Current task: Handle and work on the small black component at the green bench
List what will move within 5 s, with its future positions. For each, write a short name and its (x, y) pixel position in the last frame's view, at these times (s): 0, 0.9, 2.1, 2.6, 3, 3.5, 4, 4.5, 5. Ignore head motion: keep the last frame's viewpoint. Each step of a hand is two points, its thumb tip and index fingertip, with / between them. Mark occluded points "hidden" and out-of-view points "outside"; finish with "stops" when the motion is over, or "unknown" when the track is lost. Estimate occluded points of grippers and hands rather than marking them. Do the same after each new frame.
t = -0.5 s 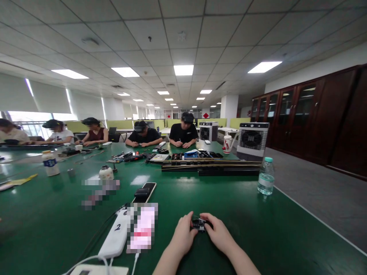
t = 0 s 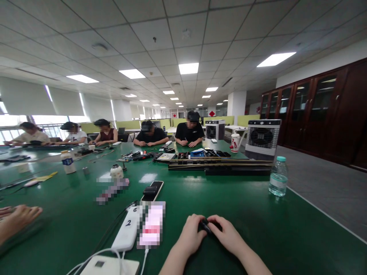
black plastic component body: (205, 226) (211, 231) (209, 224) stops
small black and silver insert: hidden (214, 230) (212, 221) (223, 211) (230, 209) (226, 212) (212, 221) (212, 225) (212, 226)
right hand: (210, 225)/(206, 224) (215, 237)/(211, 228) (215, 224)/(211, 219) (223, 215)/(221, 208) (228, 210)/(225, 204) (225, 214)/(222, 208) (215, 225)/(211, 220) (213, 230)/(209, 224) (214, 232)/(209, 226)

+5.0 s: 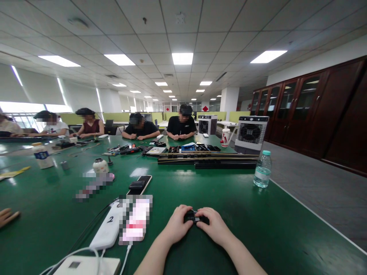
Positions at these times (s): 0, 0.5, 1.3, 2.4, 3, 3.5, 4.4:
small black and silver insert: (197, 218) (198, 217) (199, 216) (207, 207) (213, 201) (205, 210) (198, 219)
right hand: (199, 224)/(195, 218) (200, 223)/(196, 213) (201, 223)/(196, 214) (206, 210)/(205, 205) (212, 204)/(211, 198) (205, 213)/(203, 208) (199, 223)/(195, 218)

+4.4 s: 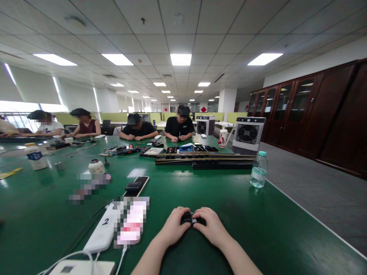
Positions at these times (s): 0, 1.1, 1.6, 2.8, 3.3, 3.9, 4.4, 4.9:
small black and silver insert: (195, 220) (195, 219) (196, 219) (207, 204) (205, 205) (195, 215) (195, 220) (195, 219)
right hand: (195, 224)/(192, 219) (196, 225)/(192, 218) (196, 224)/(193, 219) (207, 207)/(205, 199) (207, 208)/(205, 199) (197, 218)/(194, 214) (196, 225)/(192, 220) (198, 225)/(193, 215)

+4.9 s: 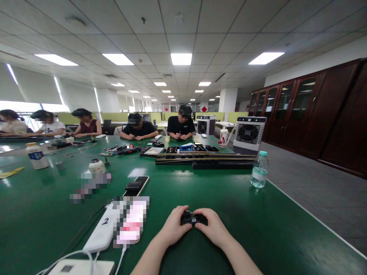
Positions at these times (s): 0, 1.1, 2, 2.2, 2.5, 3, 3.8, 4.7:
small black and silver insert: (195, 219) (195, 216) (207, 204) (207, 204) (205, 206) (195, 215) (195, 219) (195, 220)
right hand: (198, 225)/(193, 215) (197, 219)/(194, 216) (208, 207)/(205, 199) (208, 206)/(206, 198) (205, 209)/(203, 202) (197, 217)/(194, 213) (195, 223)/(191, 218) (196, 224)/(192, 219)

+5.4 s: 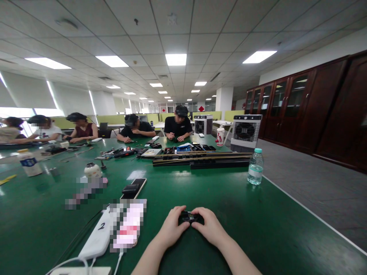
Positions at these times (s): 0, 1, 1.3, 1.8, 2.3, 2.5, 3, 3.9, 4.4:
small black and silver insert: (193, 218) (196, 211) (200, 206) (206, 201) (197, 210) (193, 214) (192, 219) stops
right hand: (195, 223)/(190, 216) (197, 215)/(194, 209) (201, 209)/(199, 203) (207, 204)/(205, 197) (198, 213)/(196, 209) (194, 217)/(192, 212) (193, 224)/(190, 219) stops

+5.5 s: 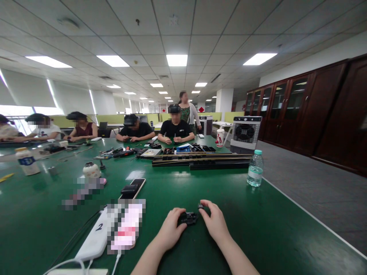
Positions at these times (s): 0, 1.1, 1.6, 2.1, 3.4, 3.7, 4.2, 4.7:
small black and silver insert: (201, 206) (195, 213) (191, 220) stops
right hand: (202, 209)/(199, 203) (197, 216)/(193, 211) (192, 223)/(188, 219) (193, 225)/(188, 220) (197, 224)/(191, 214) (195, 224)/(191, 214) (193, 224)/(190, 218) (193, 221)/(190, 217)

